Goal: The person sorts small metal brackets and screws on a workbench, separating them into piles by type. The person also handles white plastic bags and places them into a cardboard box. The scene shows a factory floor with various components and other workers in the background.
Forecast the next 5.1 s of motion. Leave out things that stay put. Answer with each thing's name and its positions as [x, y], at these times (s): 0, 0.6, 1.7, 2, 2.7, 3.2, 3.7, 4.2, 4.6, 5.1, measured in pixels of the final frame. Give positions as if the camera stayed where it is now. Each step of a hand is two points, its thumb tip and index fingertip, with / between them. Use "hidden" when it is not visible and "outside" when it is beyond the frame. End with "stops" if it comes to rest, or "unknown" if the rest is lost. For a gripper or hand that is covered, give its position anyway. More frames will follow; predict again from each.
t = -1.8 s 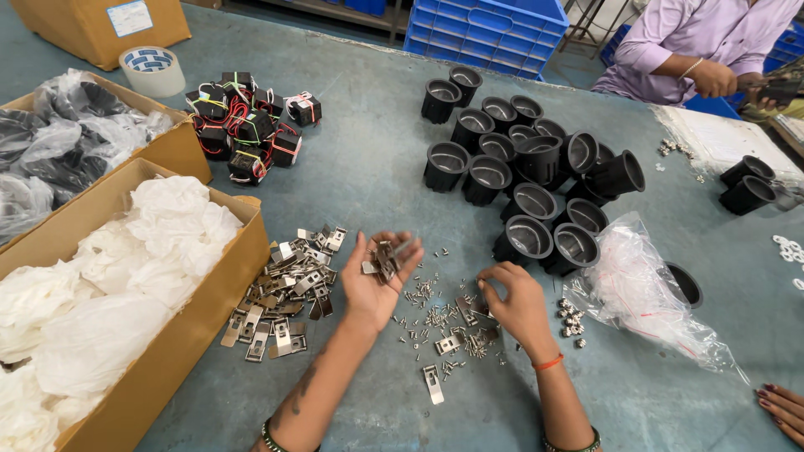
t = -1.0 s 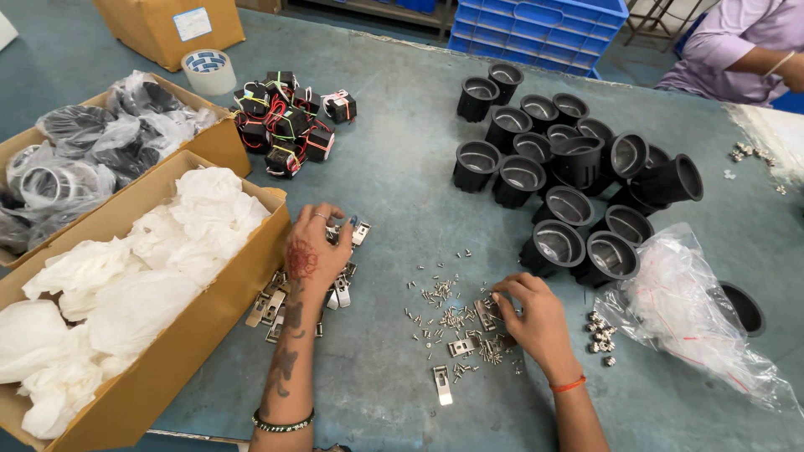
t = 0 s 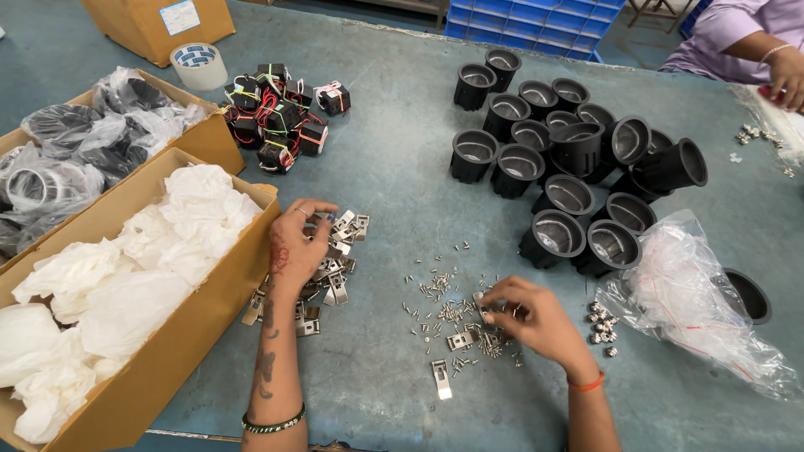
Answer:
flat metal bracket: [441, 379] [441, 379] [441, 379] [441, 379] [441, 379] [441, 379] [457, 372] [490, 308] hidden hidden
flat metal bracket: [460, 340] [467, 336] [456, 303] [451, 273] hidden hidden hidden hidden hidden hidden
flat metal bracket: [485, 305] [488, 303] [512, 296] [510, 306] [580, 291] [548, 294] hidden hidden hidden hidden
flat metal bracket: [498, 336] [498, 336] [498, 336] [498, 336] [506, 340] [489, 328] [426, 279] [453, 297] hidden hidden
left hand: [328, 220]/[335, 208] [462, 346]/[459, 329] [466, 318]/[463, 308] [448, 287]/[455, 268] [490, 361]/[491, 339] [481, 332]/[481, 328] [422, 256]/[419, 268] [438, 258]/[469, 278] [424, 257]/[445, 260] [377, 226]/[380, 237]
right hand: [487, 317]/[483, 302] [479, 314]/[490, 301] [518, 301]/[509, 295] [497, 317]/[508, 304] [576, 280]/[572, 280] [541, 276]/[537, 280] [431, 388]/[459, 372] [472, 313]/[487, 310] [424, 293]/[439, 262] [473, 265]/[484, 251]

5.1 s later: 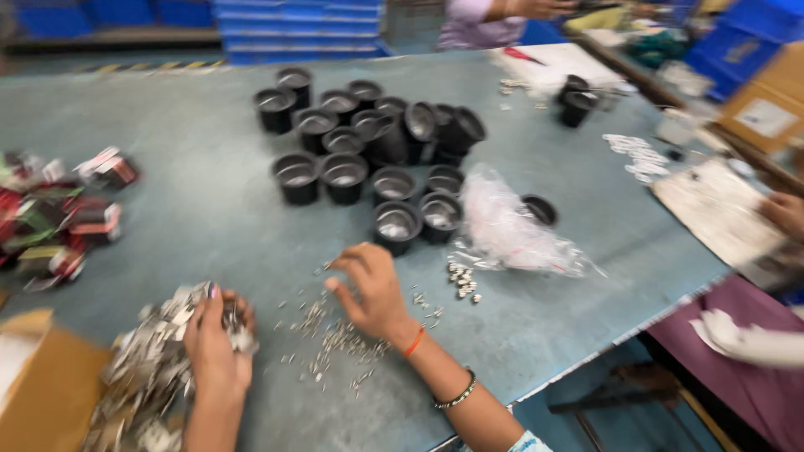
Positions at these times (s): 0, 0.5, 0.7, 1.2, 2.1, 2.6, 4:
pile of small screws: [342, 339] [342, 339] [342, 339] [342, 339] [355, 356] [345, 357] [347, 340]
left hand: [222, 287]/[231, 296] [153, 293]/[141, 301] [176, 294]/[152, 292] [276, 327]/[247, 291] [369, 322]/[360, 283] [324, 323]/[274, 290] [327, 285]/[328, 268]
right hand: [332, 282]/[337, 264] [340, 252]/[343, 247] [339, 249]/[343, 246] [344, 250]/[344, 247] [366, 232]/[363, 230] [387, 270]/[381, 258] [397, 284]/[384, 270]

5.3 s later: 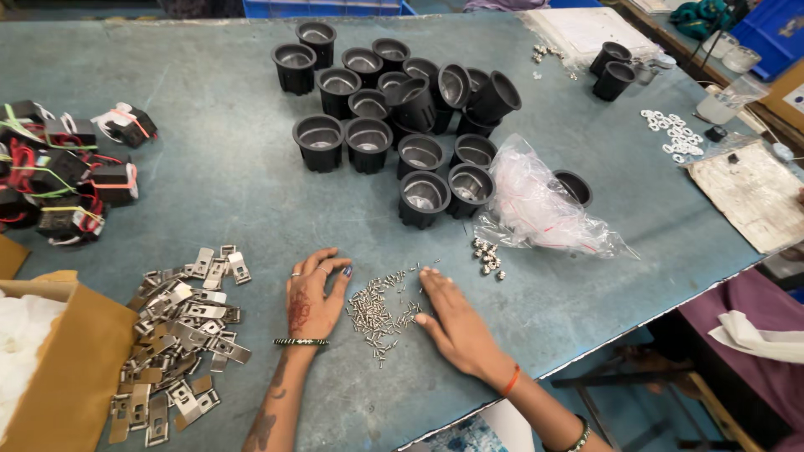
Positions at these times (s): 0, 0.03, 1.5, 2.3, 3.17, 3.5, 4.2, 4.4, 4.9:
pile of small screws: [379, 313] [381, 314] [375, 315] [395, 306] [394, 312] [402, 310] stops
cluster of shiny metal nuts: [487, 257] [487, 257] [487, 257] [487, 257] [487, 257] [485, 248] [573, 242] [595, 240] [645, 236]
right hand: [420, 317]/[426, 273] [417, 320]/[423, 275] [387, 325]/[378, 297] [357, 331]/[336, 308] [392, 313]/[385, 286] [453, 257]/[461, 244] [623, 211]/[633, 215] [619, 208]/[632, 209] [484, 317]/[482, 301]

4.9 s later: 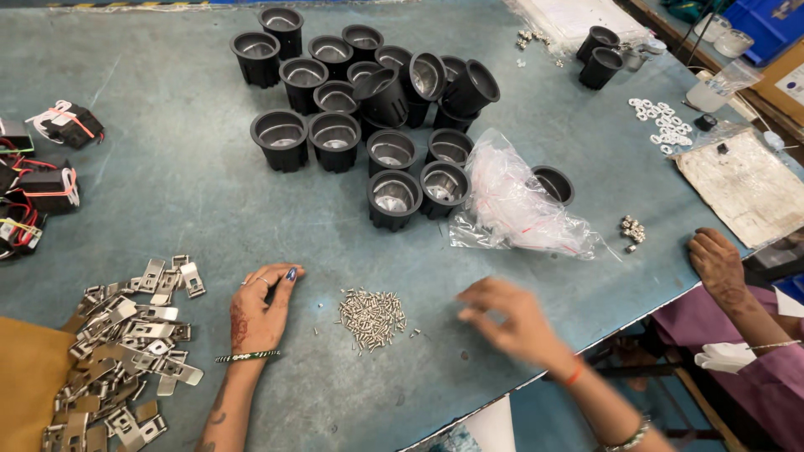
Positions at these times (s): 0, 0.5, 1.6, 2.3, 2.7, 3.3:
left hand: [291, 274]/[298, 272] [302, 274]/[307, 272] [300, 272]/[305, 269] [308, 268]/[309, 265] [314, 266]/[314, 263] [315, 268]/[316, 267]
right hand: [466, 318]/[463, 301] [430, 329]/[431, 324] [407, 320]/[404, 315] [419, 317]/[414, 312] [436, 299]/[432, 291] [422, 306]/[416, 298]

